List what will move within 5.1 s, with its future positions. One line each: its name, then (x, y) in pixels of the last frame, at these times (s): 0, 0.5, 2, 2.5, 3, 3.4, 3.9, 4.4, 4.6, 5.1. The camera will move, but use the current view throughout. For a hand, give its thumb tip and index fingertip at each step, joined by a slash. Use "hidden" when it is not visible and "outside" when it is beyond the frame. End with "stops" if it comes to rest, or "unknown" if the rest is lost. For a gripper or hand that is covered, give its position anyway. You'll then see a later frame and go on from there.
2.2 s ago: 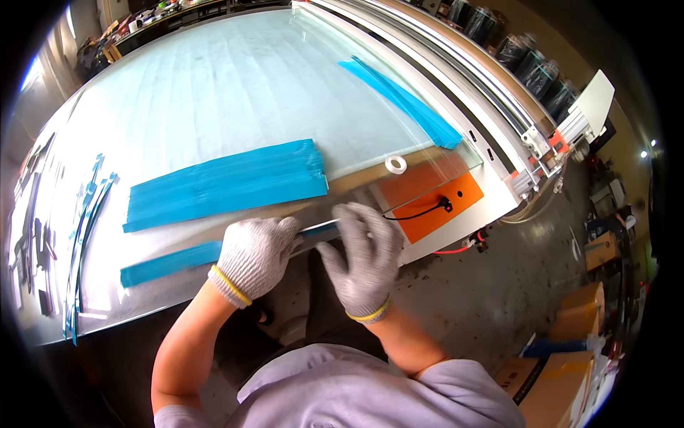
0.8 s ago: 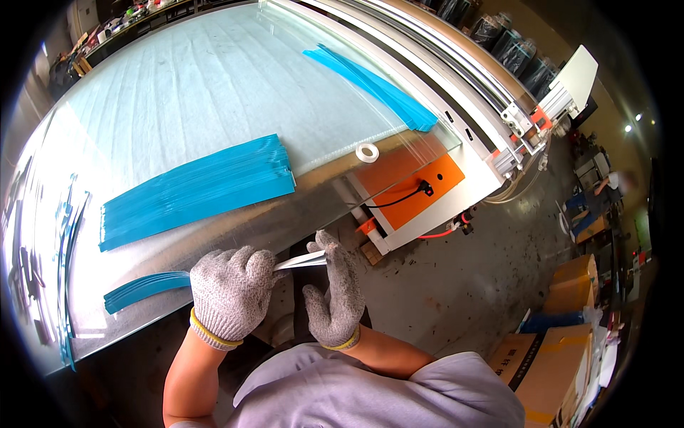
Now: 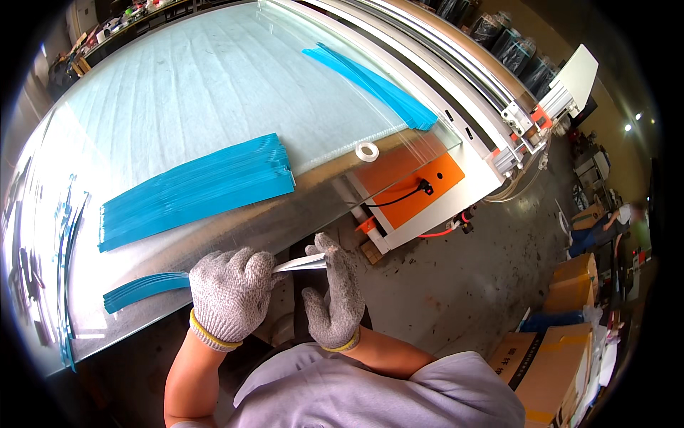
bundle of blue strips: (192, 280) (192, 281) (180, 262) (179, 271) (186, 275) (180, 277) (177, 276) (179, 268) (179, 260) (175, 262)
small white tape roll: (367, 152) (367, 152) (311, 221) (294, 238) (289, 233) (296, 251) (293, 270) (294, 266) (294, 264) (296, 259)
left hand: (269, 279)/(265, 265) (268, 282)/(266, 268) (261, 221)/(253, 234) (271, 229)/(267, 240) (280, 273)/(270, 275) (279, 279)/(267, 287) (262, 260)/(253, 275) (270, 239)/(262, 236) (271, 247)/(260, 249) (270, 259)/(256, 261)
right hand: (303, 287)/(325, 244) (307, 284)/(325, 246) (324, 223)/(318, 213) (296, 237)/(289, 221) (325, 207)/(300, 206) (318, 253)/(318, 263) (302, 281)/(305, 270) (274, 245)/(279, 230) (278, 249)/(276, 233) (280, 241)/(285, 236)

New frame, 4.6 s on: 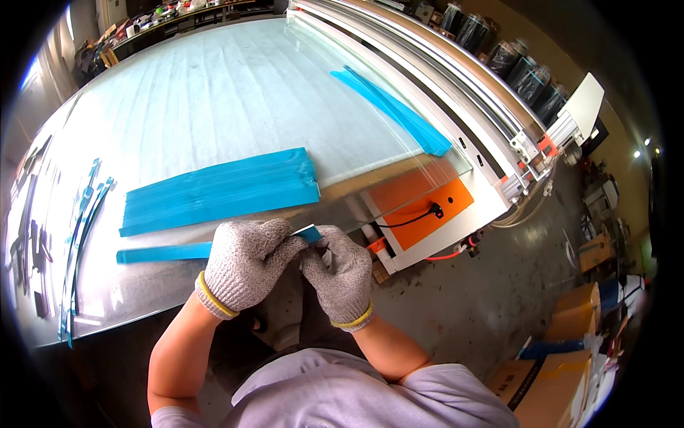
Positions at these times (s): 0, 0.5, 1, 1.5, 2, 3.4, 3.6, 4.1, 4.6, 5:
bundle of blue strips: (208, 250) (206, 250) (209, 249) (256, 269) (259, 268) (299, 222) (298, 238) (298, 241) (291, 228) (300, 235)
small white tape roll: (319, 261) (321, 255) (332, 242) (409, 243) (428, 235) (279, 219) (288, 227) (292, 217) (289, 242) (292, 226)
left hand: (298, 246)/(287, 248) (297, 256)/(283, 257) (297, 260)/(283, 255) (221, 275)/(225, 265) (220, 280)/(221, 269) (277, 237)/(271, 242) (289, 246)/(278, 248) (287, 250)/(279, 245) (280, 236)/(280, 247) (288, 245)/(281, 249)
right hand: (301, 251)/(302, 235) (306, 242)/(311, 238) (315, 250)/(326, 223) (379, 259)/(398, 243) (407, 244)/(429, 229) (298, 234)/(311, 186) (333, 227)/(338, 199) (313, 219)/(293, 200) (309, 240)/(299, 244) (339, 230)/(332, 232)

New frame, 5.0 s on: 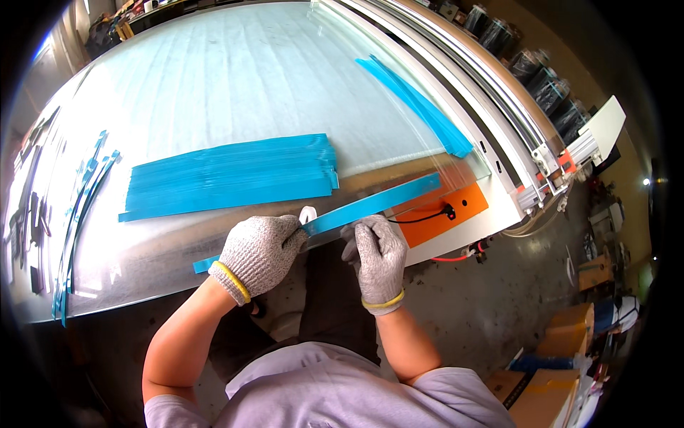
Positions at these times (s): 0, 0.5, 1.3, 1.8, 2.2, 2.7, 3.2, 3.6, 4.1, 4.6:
bundle of blue strips: (315, 226) (311, 228) (304, 229) (299, 220) (300, 234) (301, 245) (126, 251) (70, 237) hidden hidden
small white tape roll: (308, 215) (306, 213) (291, 218) (319, 226) (316, 241) hidden hidden hidden (398, 158) (398, 158)
left hand: (302, 235)/(293, 239) (305, 236)/(294, 239) (294, 239)/(287, 237) (290, 232)/(286, 231) (295, 246)/(292, 249) (302, 254)/(291, 254) (118, 258)/(120, 255) (52, 236)/(46, 228) (241, 240)/(241, 205) (255, 251)/(262, 236)
right hand: (358, 225)/(350, 226) (379, 222)/(373, 213) (322, 211)/(300, 186) (328, 232)/(321, 197) (311, 246)/(315, 230) (303, 262)/(304, 256) (404, 171)/(411, 142) (374, 177)/(386, 148) (301, 186)/(306, 144) (355, 241)/(350, 251)

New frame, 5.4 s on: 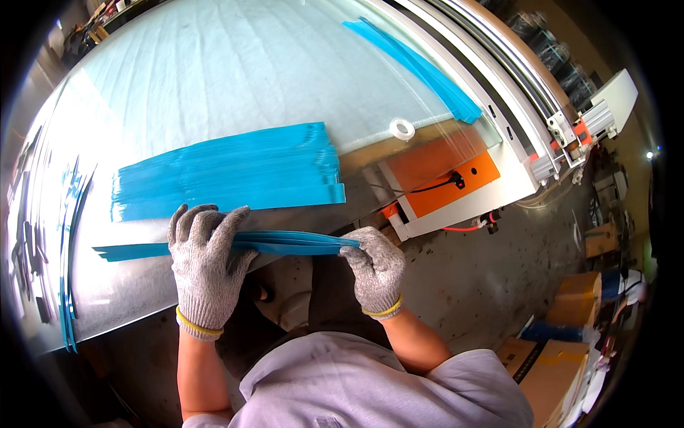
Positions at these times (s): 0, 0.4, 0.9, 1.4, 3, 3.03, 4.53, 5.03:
bundle of blue strips: (235, 243) (233, 245) (237, 244) (240, 252) (218, 247) (217, 246) (103, 127) (174, 86)
left hand: (245, 253)/(243, 211) (242, 245)/(245, 229) (250, 259)/(252, 248) (244, 257)/(247, 239) (251, 250)/(256, 233) (251, 249)/(256, 235) (76, 104)/(124, 100) (168, 43)/(196, 51)
right hand: (339, 248)/(343, 241) (341, 246)/(341, 244) (345, 235)/(345, 239) (336, 257)/(342, 246) (362, 235)/(352, 188) (361, 234)/(349, 189) (274, 258)/(265, 225) (286, 242)/(273, 218)

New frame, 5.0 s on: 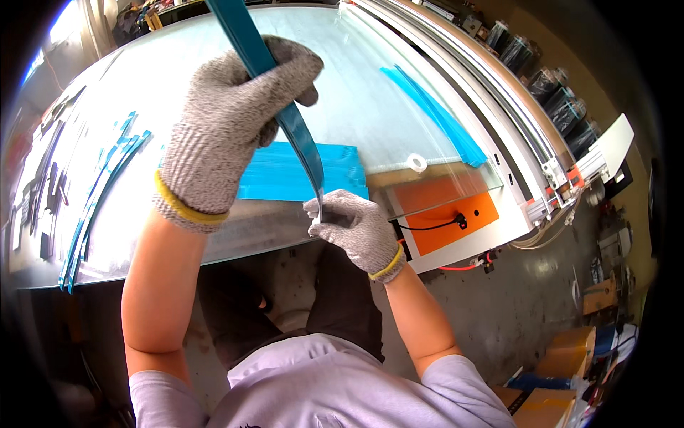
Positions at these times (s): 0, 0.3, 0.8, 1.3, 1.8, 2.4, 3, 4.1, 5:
bundle of blue strips: (273, 86) (195, 164) (208, 237) (228, 227) (232, 236) (237, 233) (231, 241) (232, 245) (230, 246)
left hand: (314, 62)/(309, 69) (137, 125)/(156, 98) (300, 223)/(297, 210) (311, 225)/(305, 218) (306, 246)/(309, 236) (309, 254)/(317, 241) (301, 255)/(304, 240) (301, 258)/(304, 243) (301, 260)/(305, 246)
right hand: (314, 230)/(307, 209) (329, 238)/(331, 215) (334, 232)/(334, 206) (340, 221)/(351, 187) (334, 247)/(346, 230) (353, 252)/(361, 239) (333, 255)/(354, 215) (334, 258)/(369, 208) unknown

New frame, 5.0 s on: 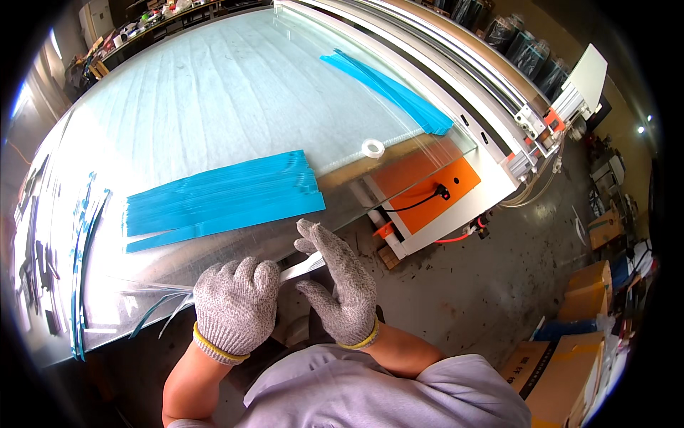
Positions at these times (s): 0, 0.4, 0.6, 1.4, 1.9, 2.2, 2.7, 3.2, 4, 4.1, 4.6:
small white tape roll: (372, 148) (372, 148) (372, 148) (369, 149) (346, 173) (297, 222) (292, 233) (297, 237) (288, 233) (291, 283) (306, 254)
bundle of blue strips: (195, 291) (193, 291) (192, 287) (173, 296) (183, 266) (193, 245) (192, 246) (201, 254) (197, 286) (190, 285) (185, 289)
left hand: (267, 288)/(266, 273) (270, 289)/(267, 277) (270, 286)/(266, 279) (241, 282)/(233, 282) (239, 239)/(234, 252) (261, 219)/(250, 237) (266, 213)/(256, 235) (274, 228)/(264, 242) (286, 280)/(270, 288) (280, 273)/(265, 287) (267, 259)/(262, 282)

